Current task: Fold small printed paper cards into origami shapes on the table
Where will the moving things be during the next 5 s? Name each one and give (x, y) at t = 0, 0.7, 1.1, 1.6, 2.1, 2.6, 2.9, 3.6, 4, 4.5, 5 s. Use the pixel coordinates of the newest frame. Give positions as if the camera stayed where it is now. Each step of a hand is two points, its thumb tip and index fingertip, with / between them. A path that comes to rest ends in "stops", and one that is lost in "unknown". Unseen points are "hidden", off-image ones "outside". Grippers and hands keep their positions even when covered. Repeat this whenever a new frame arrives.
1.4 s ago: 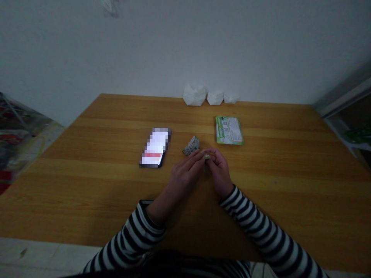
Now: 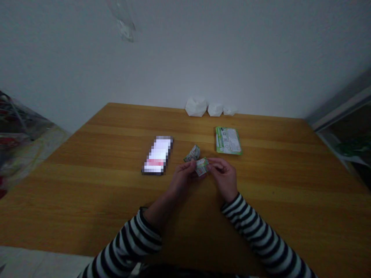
small green-and-white printed paper card: (202, 167) (203, 169) (210, 180) (204, 164) (207, 165) (209, 166) (207, 168) (203, 168) (206, 167) (202, 167) (205, 172)
left hand: (198, 160)/(203, 165) (204, 167)/(200, 162) (211, 175)/(205, 170) (202, 163)/(201, 159) (204, 166)/(204, 160) (205, 172)/(206, 168) (202, 165)/(202, 167) (199, 162)/(197, 156) (202, 167)/(201, 162) (197, 161)/(195, 158) (206, 169)/(202, 174)
right hand: (206, 166)/(208, 161) (206, 169)/(207, 164) (207, 168)/(204, 161) (206, 171)/(204, 161) (209, 170)/(208, 165) (212, 168)/(214, 170) (213, 165)/(216, 172) (209, 166)/(211, 169) (213, 163)/(213, 166) (208, 165)/(209, 162) (201, 170)/(203, 158)

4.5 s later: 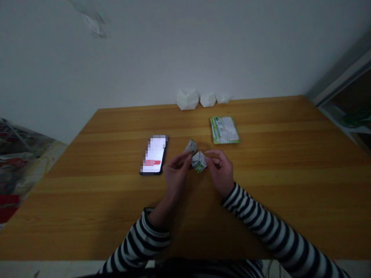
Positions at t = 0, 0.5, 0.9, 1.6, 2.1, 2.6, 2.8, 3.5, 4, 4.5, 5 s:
small green-and-white printed paper card: (199, 161) (203, 166) (200, 169) (198, 163) (200, 165) (203, 159) (203, 158) (203, 156) (202, 158) (200, 164) (201, 160)
left hand: (193, 156)/(191, 153) (204, 162)/(200, 168) (201, 161)/(197, 168) (197, 158)/(199, 152) (199, 159)/(199, 158) (200, 160)/(204, 165) (201, 160)/(199, 162) (199, 160)/(195, 163) (197, 160)/(183, 158) (204, 161)/(203, 170) (199, 162)/(198, 148)
right hand: (205, 158)/(206, 155) (198, 165)/(199, 152) (202, 162)/(198, 148) (202, 168)/(197, 169) (206, 166)/(202, 165) (207, 161)/(209, 165) (206, 161)/(210, 165) (208, 159)/(213, 165) (205, 159)/(212, 164) (201, 164)/(207, 154) (205, 161)/(200, 153)

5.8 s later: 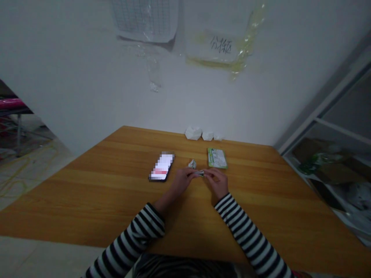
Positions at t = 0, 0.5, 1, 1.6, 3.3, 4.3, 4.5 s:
left hand: (198, 174)/(201, 173) (201, 175)/(200, 181) (200, 172)/(198, 181) (202, 175)/(204, 175) (201, 175)/(204, 175) (193, 173)/(200, 173) (195, 173)/(201, 171)

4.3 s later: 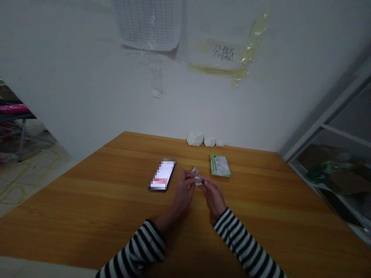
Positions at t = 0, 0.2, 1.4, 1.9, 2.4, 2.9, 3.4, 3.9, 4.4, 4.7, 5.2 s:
small green-and-white printed paper card: (198, 181) (199, 183) (204, 182) (205, 180) (206, 184) (205, 182) (203, 182) (203, 183) (201, 187) stops
left hand: (195, 182)/(202, 182) (197, 183)/(203, 180) (199, 180)/(199, 181) (202, 187)/(203, 181) (201, 187)/(207, 184) (202, 183)/(203, 185) (203, 184)/(202, 185) (202, 185)/(203, 185) (200, 186)/(202, 182) (197, 189)/(203, 190) (198, 187)/(204, 185)
right hand: (203, 182)/(200, 177) (203, 183)/(203, 174) (208, 178)/(205, 179) (213, 176)/(210, 179) (211, 181)/(210, 184) (204, 187)/(208, 183) (205, 185)/(203, 187) (206, 185)/(204, 187) (207, 188)/(201, 188) (205, 189)/(200, 191) (203, 186)/(202, 182)

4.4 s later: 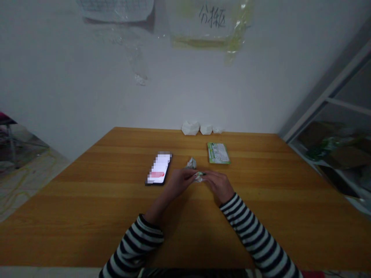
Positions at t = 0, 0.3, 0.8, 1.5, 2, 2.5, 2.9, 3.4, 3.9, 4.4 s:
small green-and-white printed paper card: (199, 177) (198, 179) (200, 178) (202, 177) (204, 177) (206, 175) (205, 175) stops
left hand: (198, 176)/(200, 172) (195, 179)/(201, 180) (196, 178)/(202, 175) (197, 178)/(202, 173) (200, 177)/(202, 179) (205, 181)/(207, 173) (203, 176)/(202, 171) (199, 177)/(205, 171) (205, 177)/(204, 175) (201, 176)/(203, 175)
right hand: (205, 178)/(198, 179) (203, 179)/(198, 181) (201, 176)/(200, 172) (203, 176)/(201, 170) (201, 175)/(198, 171) (206, 177)/(204, 171) (205, 175)/(202, 173) (203, 175)/(201, 174) (205, 173)/(203, 179) (205, 173)/(204, 177)

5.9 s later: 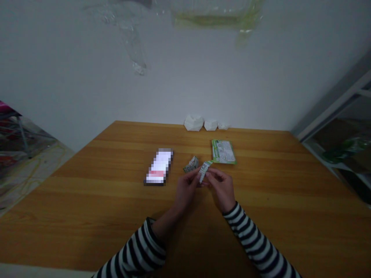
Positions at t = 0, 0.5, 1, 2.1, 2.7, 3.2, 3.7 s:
small green-and-white printed paper card: (205, 171) (208, 173) (219, 168) (213, 177) (209, 181) (200, 185) (204, 177)
folded printed paper origami piece: hidden hidden (193, 166) (197, 180) (198, 183) (198, 191) (201, 177)
left hand: (204, 175)/(205, 167) (206, 177)/(208, 170) (193, 176)/(190, 168) (204, 192)/(205, 182) (206, 194)/(207, 187) (208, 199)/(209, 183) (207, 189)/(204, 176)
right hand: (206, 173)/(205, 170) (208, 172)/(206, 176) (219, 169)/(216, 163) (214, 175)/(217, 179) (207, 179)/(210, 183) (203, 188)/(204, 192) (215, 173)/(212, 173)

